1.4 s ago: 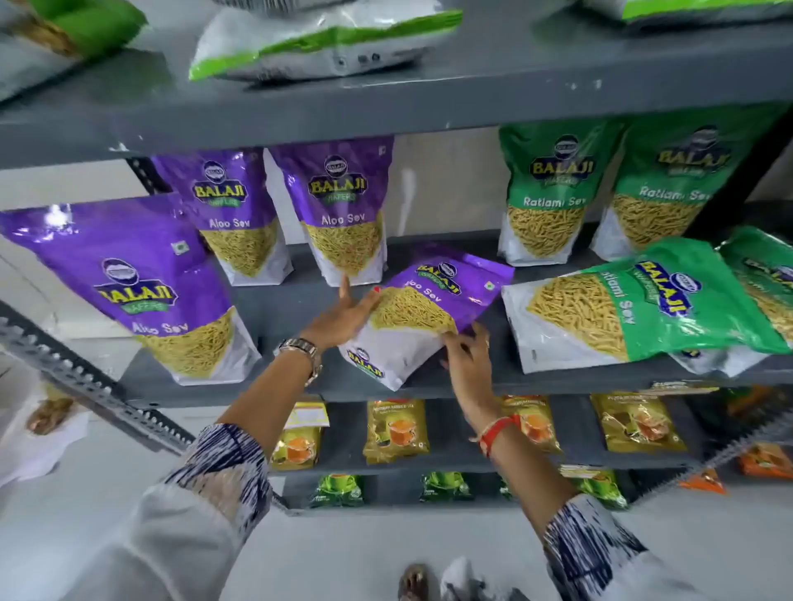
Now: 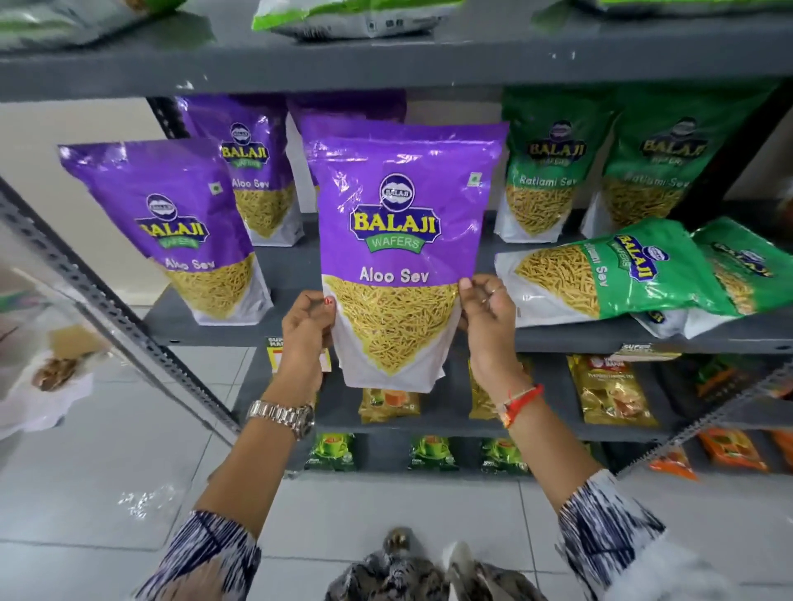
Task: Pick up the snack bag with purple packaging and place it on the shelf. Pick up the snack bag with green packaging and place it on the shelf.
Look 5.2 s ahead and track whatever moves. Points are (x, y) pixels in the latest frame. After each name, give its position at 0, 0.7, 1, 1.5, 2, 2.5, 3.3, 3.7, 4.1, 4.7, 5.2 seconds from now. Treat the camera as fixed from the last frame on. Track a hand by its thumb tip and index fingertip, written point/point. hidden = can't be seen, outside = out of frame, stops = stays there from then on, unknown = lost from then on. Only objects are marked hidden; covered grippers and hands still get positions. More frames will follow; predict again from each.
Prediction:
purple Aloo Sev snack bag: (396, 254) (334, 234) stops
green Ratlami Sev snack bag: (613, 278) (613, 278) (613, 278) (592, 280) (592, 277) (610, 246) (553, 227) (565, 220) stops
green Ratlami Sev snack bag: (737, 273) (737, 273) (737, 273) (737, 273) (737, 273) (737, 273) (737, 273) (737, 273) (735, 274) (711, 289) (754, 269)
left hand: (331, 309)/(334, 307) (291, 271)/(293, 263) (340, 288)/(332, 282) (565, 232)/(558, 232) (569, 244)/(550, 251) (533, 260)/(541, 256) (492, 245)/(505, 241) (501, 244)/(498, 246) (684, 256)/(674, 246) (672, 260)/(659, 263) (667, 293)/(690, 287)
right hand: (462, 280)/(461, 283) (386, 241)/(383, 241) (451, 257)/(458, 245) (605, 304)/(607, 314) (637, 301)/(633, 298) (691, 259)/(684, 248) (616, 228)/(603, 233) (645, 234)/(645, 227) (769, 298)/(766, 311) (764, 318)/(760, 320) outside

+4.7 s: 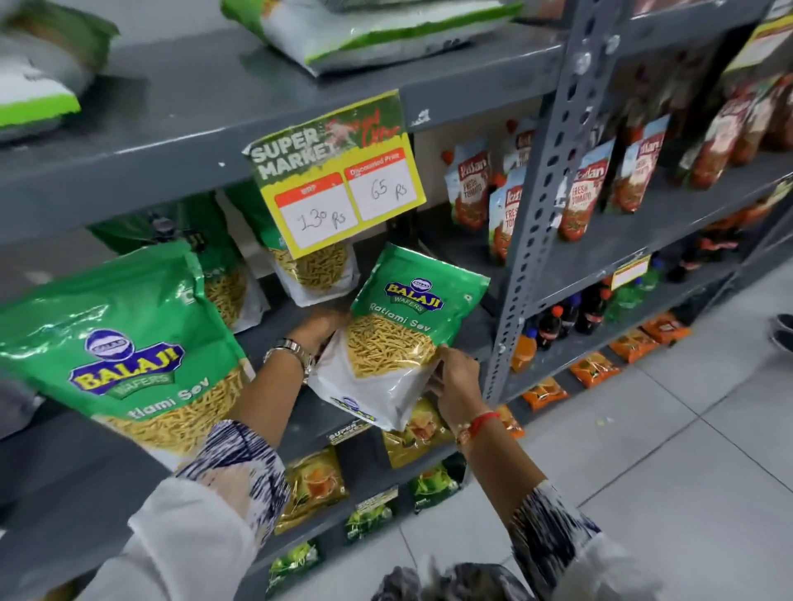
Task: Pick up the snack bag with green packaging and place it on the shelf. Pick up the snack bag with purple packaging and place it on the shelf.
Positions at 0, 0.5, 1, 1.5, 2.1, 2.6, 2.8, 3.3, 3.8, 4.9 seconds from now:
green Ratlami Sev snack bag: (136, 366) (136, 366) (136, 366) (136, 366) (136, 366) (136, 366) (136, 366) (151, 364) (201, 354) (225, 354)
green Ratlami Sev snack bag: (396, 332) (389, 324) (362, 313) (355, 296) (364, 291) stops
left hand: (355, 316)/(355, 315) (331, 377)/(342, 367) (304, 373)/(309, 364) (305, 347)/(305, 331) (339, 348)/(336, 330) (249, 434)/(257, 429) (134, 474)/(139, 478) (135, 415)/(144, 396) (160, 413)/(184, 384) outside
right hand: (439, 350)/(432, 357) (450, 340)/(448, 344) (428, 321)/(422, 322) (412, 288)/(396, 286) (414, 292)/(400, 294) (377, 376)/(383, 364) (284, 411)/(286, 397) (198, 397)/(253, 364) (237, 379)/(288, 352) outside

